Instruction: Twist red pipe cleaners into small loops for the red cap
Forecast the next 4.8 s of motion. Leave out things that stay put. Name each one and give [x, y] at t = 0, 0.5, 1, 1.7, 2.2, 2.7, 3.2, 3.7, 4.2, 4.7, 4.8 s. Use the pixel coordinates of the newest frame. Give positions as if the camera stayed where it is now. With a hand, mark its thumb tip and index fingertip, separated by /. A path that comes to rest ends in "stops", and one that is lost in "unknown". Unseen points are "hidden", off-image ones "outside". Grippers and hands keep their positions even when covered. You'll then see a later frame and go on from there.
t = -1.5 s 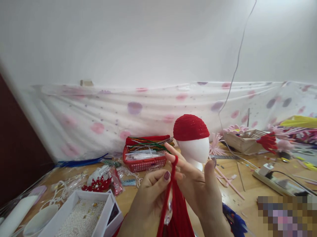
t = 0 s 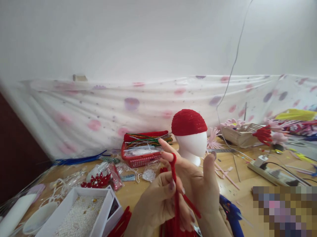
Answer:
red pipe cleaner with a loop: [174, 178] [161, 170] [172, 175] [166, 173] [183, 172] [177, 170] [175, 176] [178, 175] [167, 163] [170, 176] [172, 176]
left hand: [171, 182]/[180, 195] [160, 169]/[161, 184] [173, 180]/[181, 196] [166, 178]/[163, 191] [176, 171]/[194, 182] [180, 175]/[181, 186] [174, 173]/[191, 184] [182, 179]/[179, 190] [174, 172]/[175, 174] [168, 184]/[173, 192] [167, 179]/[175, 190]
right hand: [210, 152]/[165, 155] [179, 203]/[160, 155] [206, 149]/[166, 152] [223, 178]/[173, 151] [218, 144]/[177, 143] [222, 170]/[173, 145] [210, 149]/[171, 145] [204, 153]/[169, 146] [164, 161]/[161, 143] [174, 159]/[166, 148] [180, 155]/[171, 148]

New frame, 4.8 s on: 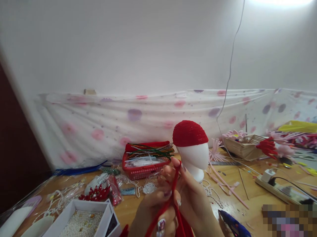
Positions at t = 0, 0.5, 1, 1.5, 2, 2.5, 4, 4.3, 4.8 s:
red pipe cleaner with a loop: [173, 188] [179, 190] [175, 188] [187, 185] [187, 187] [174, 174] [182, 182] [183, 185] [176, 181]
left hand: [168, 191]/[176, 203] [186, 207]/[186, 217] [179, 191]/[181, 198] [181, 188]/[194, 206] [185, 197]/[188, 214] [176, 186]/[175, 200] [185, 192]/[193, 198] [176, 195]/[190, 211] [183, 199]/[174, 198]
right hand: [180, 165]/[172, 158] [195, 158]/[173, 164] [203, 173]/[176, 166] [203, 150]/[193, 157] [200, 151]/[189, 162] [186, 169]/[174, 157] [219, 166]/[179, 153] [206, 152]/[180, 153] [207, 155]/[175, 152]

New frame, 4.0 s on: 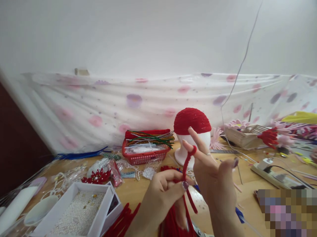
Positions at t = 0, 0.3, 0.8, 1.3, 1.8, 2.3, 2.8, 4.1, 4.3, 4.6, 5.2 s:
red pipe cleaner with a loop: [185, 171] [186, 175] [178, 171] [184, 172] [191, 176] [177, 160] [186, 168] [173, 166] [174, 166] [183, 167] [193, 172]
left hand: [187, 181]/[194, 186] [178, 184]/[193, 201] [186, 188]/[175, 187] [190, 185]/[183, 181] [196, 195]/[198, 208] [174, 171]/[176, 168] [184, 175]/[196, 192] [178, 175]/[182, 177] [175, 174]/[177, 179] [180, 178]/[186, 187] [202, 193]/[195, 200]
right hand: [231, 158]/[184, 143] [213, 142]/[184, 142] [215, 145]/[179, 140] [226, 150]/[182, 142] [222, 144]/[181, 140] [210, 149]/[191, 135] [199, 143]/[188, 139] [207, 146]/[173, 139] [209, 141]/[174, 135] [212, 139]/[178, 135] [226, 144]/[185, 139]

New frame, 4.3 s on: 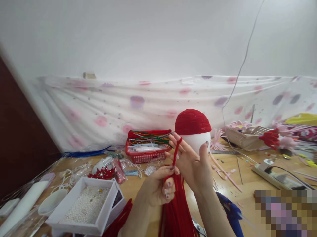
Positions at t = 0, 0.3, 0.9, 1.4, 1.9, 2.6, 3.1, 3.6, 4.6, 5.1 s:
red pipe cleaner with a loop: [174, 161] [182, 163] [192, 167] [186, 163] [184, 158] [199, 159] [188, 149] [197, 160] [200, 159] [194, 162]
left hand: [175, 169]/[177, 174] [180, 172]/[185, 180] [199, 185]/[194, 193] [185, 178]/[185, 185] [179, 169]/[180, 172] [193, 177]/[189, 182] [169, 167]/[175, 160] [186, 189]/[185, 176] [188, 178]/[199, 191] [183, 183]/[179, 192]
right hand: [207, 139]/[174, 134] [210, 137]/[178, 133] [222, 141]/[184, 137] [228, 144]/[186, 139] [250, 170]/[193, 135] [267, 150]/[207, 130] [223, 164]/[199, 128] [271, 155]/[210, 127] [263, 144]/[214, 128] [254, 143]/[208, 128]

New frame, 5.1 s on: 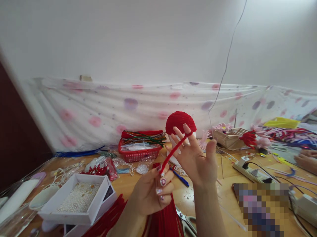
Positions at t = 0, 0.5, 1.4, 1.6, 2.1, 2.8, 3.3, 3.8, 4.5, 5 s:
red pipe cleaner with a loop: [172, 152] [167, 151] [182, 160] [182, 159] [170, 153] [163, 144] [171, 148] [169, 150] [166, 164] [166, 162]
left hand: [162, 167]/[160, 177] [156, 165]/[155, 172] [173, 180]/[175, 189] [175, 184]/[175, 193] [159, 168]/[162, 176] [153, 163]/[155, 172] [162, 171]/[168, 174] [164, 170]/[161, 181] [154, 192]/[155, 210] [161, 187]/[160, 200]
right hand: [217, 136]/[185, 126] [197, 151]/[180, 133] [224, 141]/[195, 132] [220, 141]/[187, 129] [195, 135]/[176, 132] [154, 159]/[173, 128] [165, 162]/[179, 126] [168, 159]/[181, 124] [202, 139]/[170, 139] [196, 137]/[169, 136]

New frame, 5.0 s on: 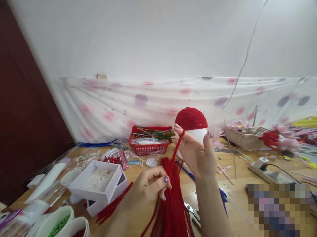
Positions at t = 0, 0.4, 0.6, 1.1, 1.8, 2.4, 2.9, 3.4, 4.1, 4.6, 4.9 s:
red pipe cleaner with a loop: [175, 153] [170, 152] [167, 150] [170, 151] [166, 153] [155, 203] [153, 232] [161, 223] [159, 217] [170, 233] [174, 235]
left hand: [170, 175]/[168, 187] [171, 175]/[175, 178] [170, 169]/[174, 166] [172, 168]/[173, 168] [161, 166]/[167, 174] [152, 206]/[151, 194] [155, 232]/[155, 224] [164, 226]/[163, 221] [161, 219]/[163, 218] [169, 229]/outside [169, 231]/outside
right hand: [206, 131]/[179, 130] [183, 137]/[172, 130] [171, 142]/[167, 130] [187, 132]/[170, 130] [187, 131]/[169, 131] unknown

